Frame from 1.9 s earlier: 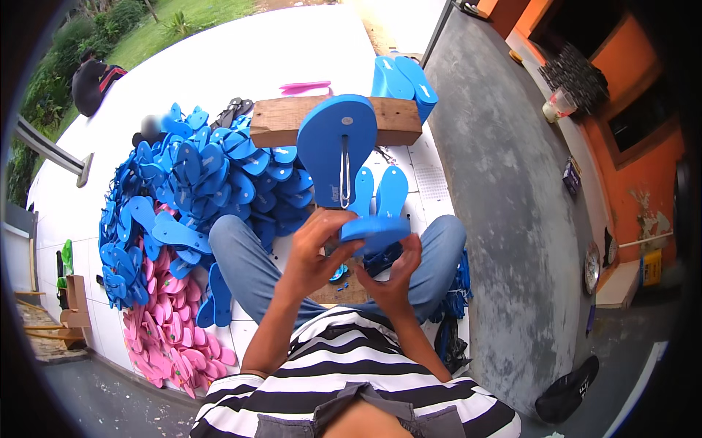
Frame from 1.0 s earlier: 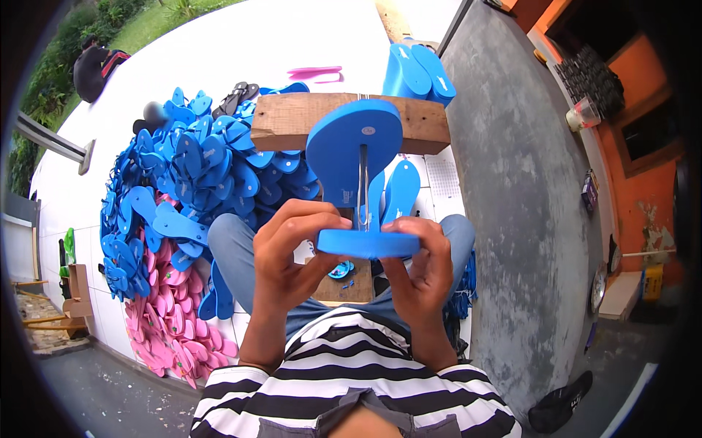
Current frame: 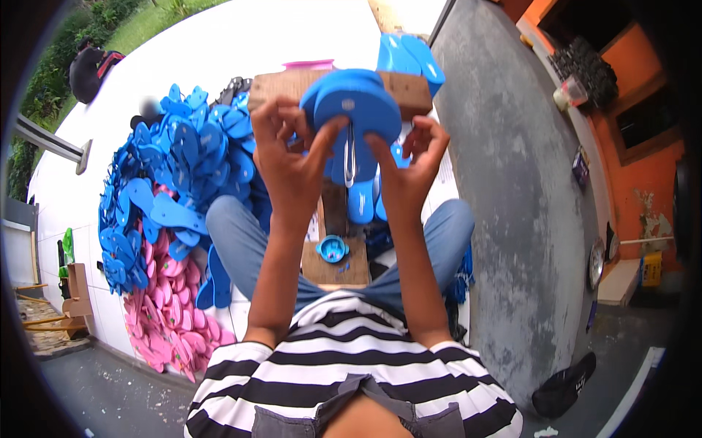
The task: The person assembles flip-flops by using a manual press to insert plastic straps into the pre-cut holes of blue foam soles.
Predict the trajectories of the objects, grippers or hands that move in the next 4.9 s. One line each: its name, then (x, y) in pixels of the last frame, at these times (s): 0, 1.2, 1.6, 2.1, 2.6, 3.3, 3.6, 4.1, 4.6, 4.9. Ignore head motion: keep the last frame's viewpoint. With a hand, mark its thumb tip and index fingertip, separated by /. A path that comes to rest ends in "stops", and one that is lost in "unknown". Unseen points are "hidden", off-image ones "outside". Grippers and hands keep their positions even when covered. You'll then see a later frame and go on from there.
blue plastic Y-strap: hidden hidden hidden (404, 213) (350, 238) (304, 249) (313, 257) (331, 270) (350, 285) (350, 285)
blue plastic Y-strap: hidden hidden hidden (410, 198) (370, 218) (415, 224) (366, 251) (353, 246) (303, 240) (301, 219)
left hand: (341, 120)/(296, 101) (371, 250)/(372, 244) (367, 243)/(367, 238) (390, 215)/(388, 204) (350, 225)/(358, 224) (303, 258)/(302, 264) (356, 275)/(353, 273) (354, 266)/(363, 262) (292, 216)/(304, 212) (291, 207)/(312, 203)
right hand: (368, 140)/(411, 124) (402, 215)/(414, 214) (396, 226)/(404, 223) (410, 222)/(399, 221) (380, 212)/(370, 211) (430, 215)/(411, 230) (382, 216)/(358, 214) (358, 211)/(341, 204) (330, 255)/(325, 258) (338, 246)/(329, 257)

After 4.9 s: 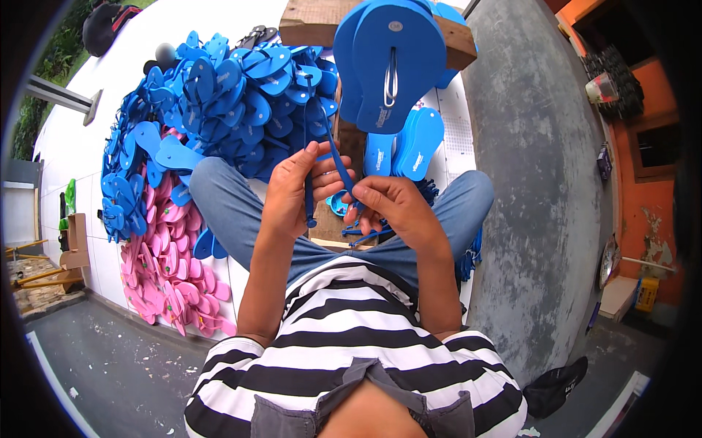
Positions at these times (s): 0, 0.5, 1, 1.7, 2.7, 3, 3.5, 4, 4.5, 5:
blue foam flip-flop sole: (398, 68) (398, 68) (398, 68) (398, 68) (398, 68) (398, 68) (398, 68) (394, 60) (392, 55) (390, 78)
blue plastic Y-strap: (364, 234) (364, 234) (404, 192) (364, 194) (330, 171) (325, 169) (414, 119) (399, 80) (407, 66) hidden
blue plastic Y-strap: (324, 148) (352, 210) (346, 219) (337, 231) stops
left hand: (311, 142)/(332, 143) (341, 219)/(343, 211) (353, 240)/(354, 228) (344, 166)/(348, 152) (303, 106)/(307, 108) (326, 142)/(324, 141) (386, 167)/(386, 138) (356, 30)/outside (372, 37)/(383, 4) (389, 62)/(381, 39)
right hand: (358, 188)/(345, 201) (379, 235)/(385, 226) (400, 203)/(403, 198) (372, 218)/(372, 208) (376, 192)/(352, 195) (394, 173)/(387, 165) (400, 138)/(404, 123) (386, 126)/(396, 116) (399, 104)/(404, 92) (396, 80)/(414, 51)

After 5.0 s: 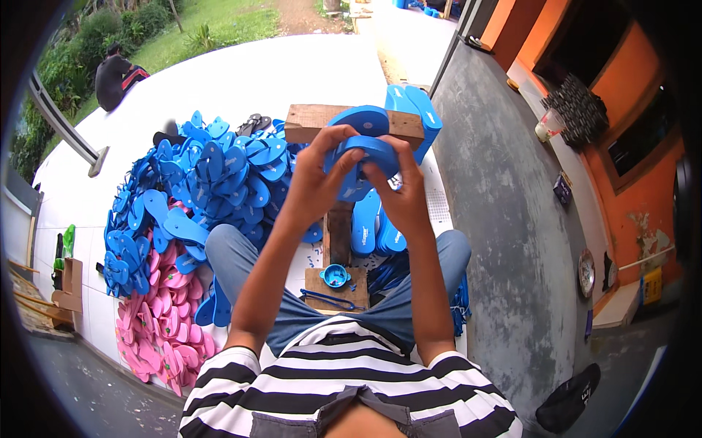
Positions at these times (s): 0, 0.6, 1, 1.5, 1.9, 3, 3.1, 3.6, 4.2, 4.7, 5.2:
blue foam flip-flop sole: (362, 164) (360, 196) (352, 215) (364, 197) (389, 207) (375, 147) (375, 149) (369, 151) (371, 160) stops
blue plastic Y-strap: hidden hidden hidden (372, 270) (372, 264) (372, 246) (381, 248) (372, 246) (369, 240) (364, 233) (361, 243)
left hand: (360, 153)/(354, 136) (349, 193)/(344, 177) (339, 224)/(332, 207) (348, 203)/(337, 180) (322, 226)/(329, 195) (354, 138)/(337, 140) (358, 139)/(339, 140) (352, 136)/(337, 140) (372, 271)/(370, 277) (290, 248)/(285, 241) (346, 226)/(354, 234)
right hand: (366, 165)/(377, 142) (361, 205)/(370, 185) (352, 217)/(367, 202) (366, 219)/(347, 229) (416, 213)/(409, 196) (364, 157)/(416, 133) (366, 158)/(417, 133) (371, 193)/(384, 186) (361, 251)/(366, 251) (427, 264)/(431, 254) (367, 227)/(354, 219)

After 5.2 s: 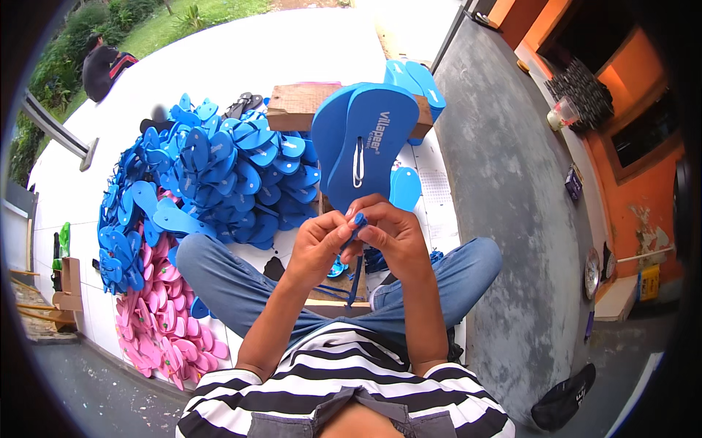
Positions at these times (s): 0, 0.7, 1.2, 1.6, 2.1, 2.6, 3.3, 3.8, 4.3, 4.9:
blue foam flip-flop sole: (371, 148) (370, 134) (379, 142) (367, 157) (371, 163) (352, 278) (327, 270) (354, 280) (361, 293) (367, 289)
blue plastic Y-strap: (359, 246) (357, 232) (367, 227) (368, 220) (369, 211) (353, 290) (330, 293) (360, 311) (367, 328) (379, 332)
left hand: (341, 227)/(351, 234) (358, 119)/(353, 89) (362, 136)/(358, 109) (350, 152)/(342, 129) (363, 126)/(370, 135) (352, 248)/(342, 250) (318, 240)/(309, 236) (353, 265)/(351, 264) (352, 276)/(354, 283) (351, 282)/(359, 277)
right hand: (365, 230)/(351, 219) (367, 189)/(364, 188) (358, 184)/(359, 186) (363, 188)/(361, 191) (367, 145)/(362, 123) (359, 258)/(376, 243) (336, 320)/(336, 317) (362, 270)/(343, 284) (369, 297)/(354, 302) (363, 301)/(366, 300)

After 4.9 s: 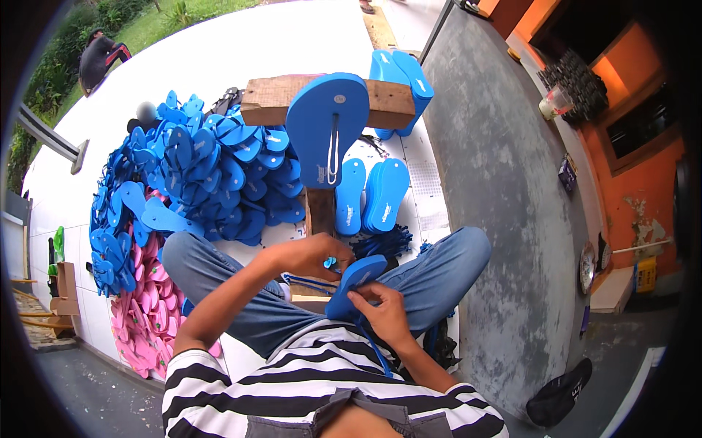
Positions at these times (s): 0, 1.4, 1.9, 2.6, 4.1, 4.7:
blue foam flip-flop sole: (353, 285) (308, 217) (334, 179) (326, 139) stops
blue plastic Y-strap: (366, 328) hidden (303, 259) (303, 242) (331, 203) (325, 207)
left hand: (337, 279)/(345, 273) (335, 227)/(294, 196) (351, 177)/(300, 129) (316, 164)/(313, 136) (331, 258)/(350, 244) (351, 235)/(350, 229)
right hand: (349, 298)/(353, 296) (341, 214)/(353, 201) (346, 196)/(360, 188) (330, 164)/(341, 136) (365, 268)/(365, 257) (366, 217)/(362, 205)

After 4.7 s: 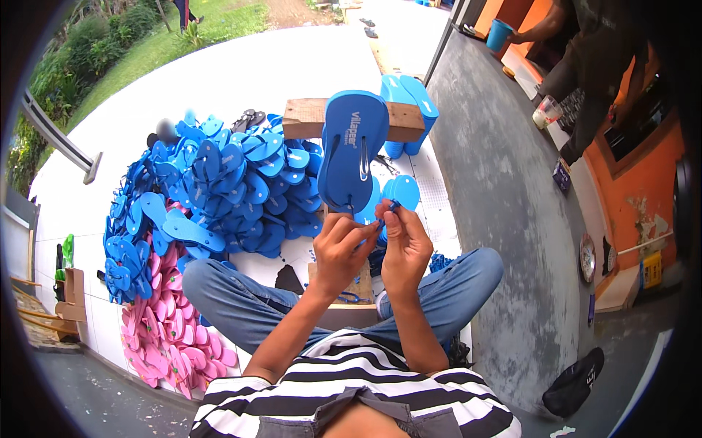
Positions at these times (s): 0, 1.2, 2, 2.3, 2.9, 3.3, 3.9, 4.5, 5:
blue foam flip-flop sole: (351, 153) (355, 145) (351, 161) (352, 165) (348, 254) (325, 284) (324, 282) (309, 262) (375, 260)
blue plastic Y-strap: (353, 208) (352, 189) (354, 200) (356, 213) hidden hidden (337, 291) (330, 268) (385, 255)
left hand: (374, 235)/(374, 228) (358, 129)/(348, 108) (348, 139)/(344, 128) (347, 138)/(345, 133) (354, 253)/(337, 236) (309, 251)/(314, 252) (324, 258)/(321, 254) (282, 236)/(283, 235) (342, 286)/(342, 274)
right hand: (389, 214)/(385, 205) (364, 173)/(357, 185) (382, 157)/(374, 146) (382, 146)/(361, 137) (354, 253)/(370, 242) (330, 277)/(339, 279) (345, 289)/(354, 290) (366, 272)/(368, 273) (410, 230)/(409, 224)

